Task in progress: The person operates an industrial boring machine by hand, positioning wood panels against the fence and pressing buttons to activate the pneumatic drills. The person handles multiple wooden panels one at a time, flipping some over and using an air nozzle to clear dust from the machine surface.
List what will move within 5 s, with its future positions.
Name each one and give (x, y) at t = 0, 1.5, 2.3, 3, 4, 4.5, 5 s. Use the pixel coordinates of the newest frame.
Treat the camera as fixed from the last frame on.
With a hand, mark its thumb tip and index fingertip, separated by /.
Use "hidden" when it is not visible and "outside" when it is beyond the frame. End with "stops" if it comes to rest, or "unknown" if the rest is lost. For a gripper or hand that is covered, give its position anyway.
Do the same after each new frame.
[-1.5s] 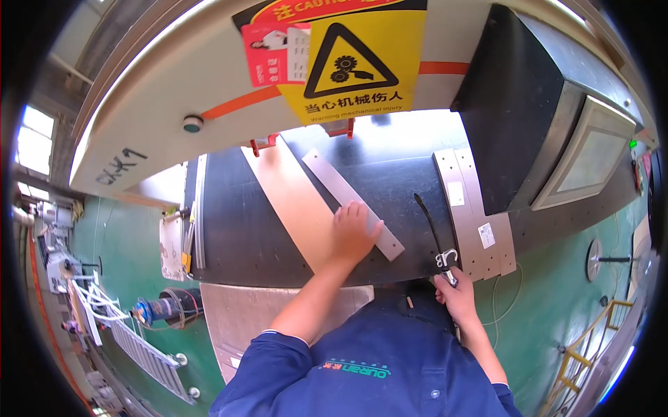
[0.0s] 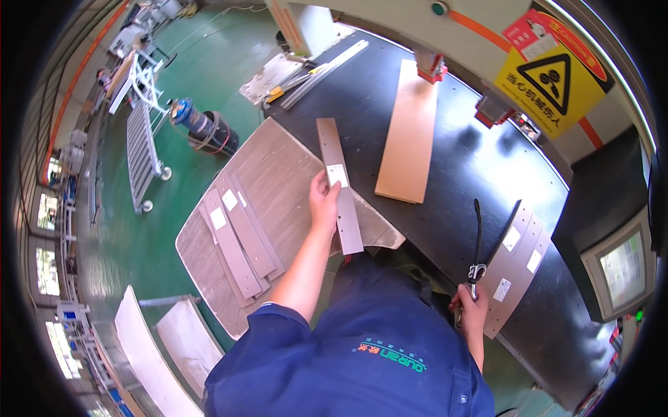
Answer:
air blow gun with long black nozzle: (475, 274) (460, 270) (456, 274) (468, 296) (461, 289) (460, 301) (459, 301)
narrow brown labeled wood panel: (244, 227) (246, 227) (356, 172) (457, 175) (458, 176) (469, 145) (468, 144)
left hand: (339, 182)/(326, 170) (264, 218)/(241, 221) (367, 193)/(348, 170) (464, 176)/(457, 160) (468, 178)/(471, 153) (471, 153)/(475, 150) (469, 160)/(473, 152)
right hand: (461, 285)/(460, 290) (449, 283)/(449, 287) (445, 287)/(446, 293) (453, 306)/(454, 313) (447, 298)/(446, 305) (445, 308)/(444, 313) (443, 308)/(442, 313)

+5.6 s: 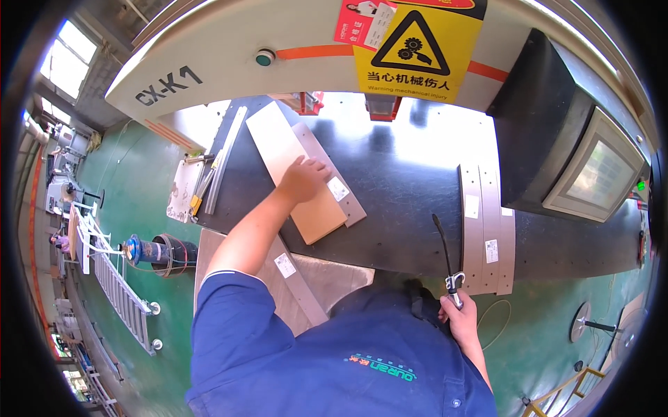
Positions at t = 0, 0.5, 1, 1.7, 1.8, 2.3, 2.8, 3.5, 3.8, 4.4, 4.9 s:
air blow gun with long black nozzle: (452, 283) (450, 280) (453, 266) (456, 266) (454, 263) (457, 264) (454, 265) (450, 268) (443, 268) (435, 274) (445, 274)
wide tan wooden board: (294, 170) (292, 171) (319, 184) (332, 148) (334, 137) (338, 128) (338, 122) stops
narrow brown labeled wood panel: (330, 175) (330, 175) (341, 165) (346, 122) hidden hidden hidden hidden hidden hidden hidden
left hand: (319, 181)/(329, 170) (293, 217)/(323, 174) (347, 223)/(352, 176) (348, 172)/(329, 147) (354, 158)/(333, 134) (358, 138)/(339, 120) (366, 143)/(350, 128) (293, 99)/(266, 65) (284, 95)/(265, 62) (315, 235)/(305, 210) (345, 273)/(321, 228)
right hand: (443, 298)/(445, 302) (441, 295)/(442, 299) (444, 280)/(446, 286) (446, 280)/(447, 285) (444, 278)/(446, 283) (447, 278)/(450, 284) (444, 279)/(447, 285) (441, 282)/(443, 288) (434, 285)/(438, 290) (427, 292)/(430, 297) (440, 289)/(442, 295)

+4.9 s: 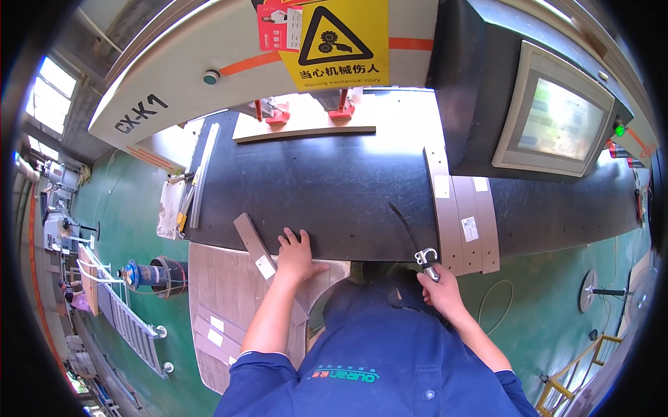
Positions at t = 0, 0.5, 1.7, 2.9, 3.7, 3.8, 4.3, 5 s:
air blow gun with long black nozzle: (424, 259) (445, 260) (445, 256) (452, 258) (441, 263) (441, 262) (453, 258) (458, 257)
left hand: (326, 270)/(299, 229) (323, 268)/(297, 229) (324, 263)/(300, 224) (332, 257)/(311, 218) (324, 265)/(300, 226) stops
right hand: (421, 274)/(425, 280) (443, 276)/(445, 280) (443, 273)/(446, 275) (451, 271)/(453, 273) (441, 280)/(447, 284) (441, 279)/(447, 284) (451, 274)/(456, 278) (455, 273)/(459, 277)

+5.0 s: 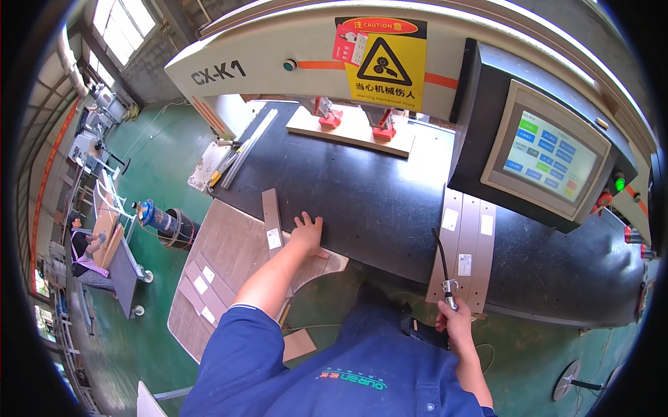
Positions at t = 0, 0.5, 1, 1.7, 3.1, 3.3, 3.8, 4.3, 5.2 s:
air blow gun with long black nozzle: (448, 288) (447, 288) (439, 288) (446, 287) (439, 303) (434, 307) (427, 294) (427, 278) (414, 268)
wide tan wooden board: (351, 130) (351, 130) (351, 130) (351, 130) (356, 132) (359, 132) (350, 157) (332, 174) (332, 174)
narrow brown labeled wood panel: hidden hidden hidden hidden hidden hidden (379, 162) (383, 209) (419, 224)
right hand: (440, 302)/(443, 307) (440, 303)/(442, 308) (432, 304)/(435, 310) (438, 302)/(441, 308) (429, 315)/(430, 321) (423, 318)/(426, 321) (415, 306)/(418, 309) (417, 292)/(419, 295) (408, 285)/(410, 287)

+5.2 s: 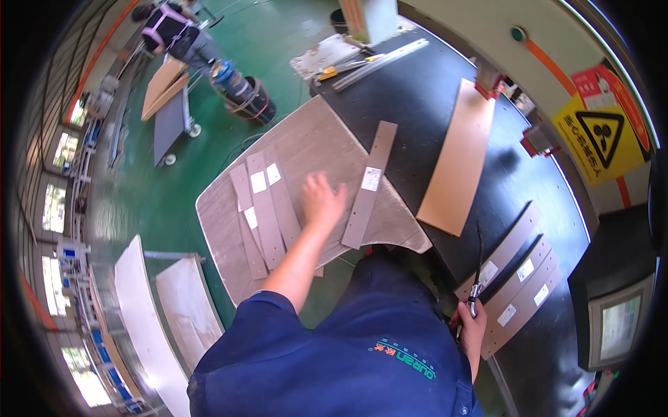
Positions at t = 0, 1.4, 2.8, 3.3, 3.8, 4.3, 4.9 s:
air blow gun with long black nozzle: (475, 291) (483, 302) (488, 294) (488, 304) (489, 301) (489, 291) (489, 288)
wide tan wooden board: (459, 158) (459, 158) (477, 149) (481, 119) (480, 116) (491, 115) (491, 115)
narrow brown labeled wood panel: (265, 212) (501, 197) (515, 149) hidden hidden hidden hidden
left hand: (341, 187)/(322, 176) (501, 201)/(490, 175) (460, 183)/(476, 145) (493, 153)/(487, 120) (495, 150)/(487, 119) (496, 79)/(487, 42) (488, 65)/(488, 32)
right hand: (461, 303)/(460, 304) (468, 312)/(467, 313) (475, 302)/(473, 305) (474, 312)/(473, 313) (476, 309)/(475, 311) (476, 301)/(474, 304) (475, 299)/(473, 305)

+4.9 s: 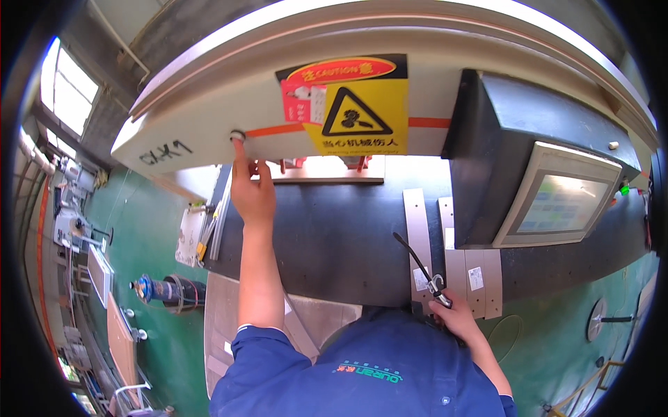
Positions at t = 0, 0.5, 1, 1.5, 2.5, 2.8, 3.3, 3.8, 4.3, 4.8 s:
air blow gun with long black nozzle: (435, 285) (426, 294) (420, 303) (412, 303) (417, 295) (417, 298) (427, 303) (441, 303) (441, 298) (446, 292)
narrow brown labeled wood panel: (295, 325) (295, 325) (277, 316) (266, 323) (257, 327) stops
narrow brown labeled wood panel: (228, 349) (228, 349) (228, 349) (228, 349) (248, 355) (255, 312) (322, 278) (329, 267) (329, 268) (329, 262)
left hand: (261, 162)/(238, 140) (292, 253)/(273, 232) (312, 319)/(286, 307) (301, 327)/(283, 331) (265, 345)/(247, 354) (277, 315)/(249, 310) (310, 289)/(307, 268) (314, 265)/(322, 245) (332, 269)/(336, 248) (334, 265)/(338, 244)
right hand: (431, 303)/(436, 306) (425, 313)/(430, 313) (422, 318)/(426, 319) (415, 318)/(419, 318) (419, 311)/(422, 309) (419, 314)/(422, 312) (426, 321)/(431, 321) (439, 320)/(442, 321) (438, 314)/(441, 316) (443, 308)/(447, 313)

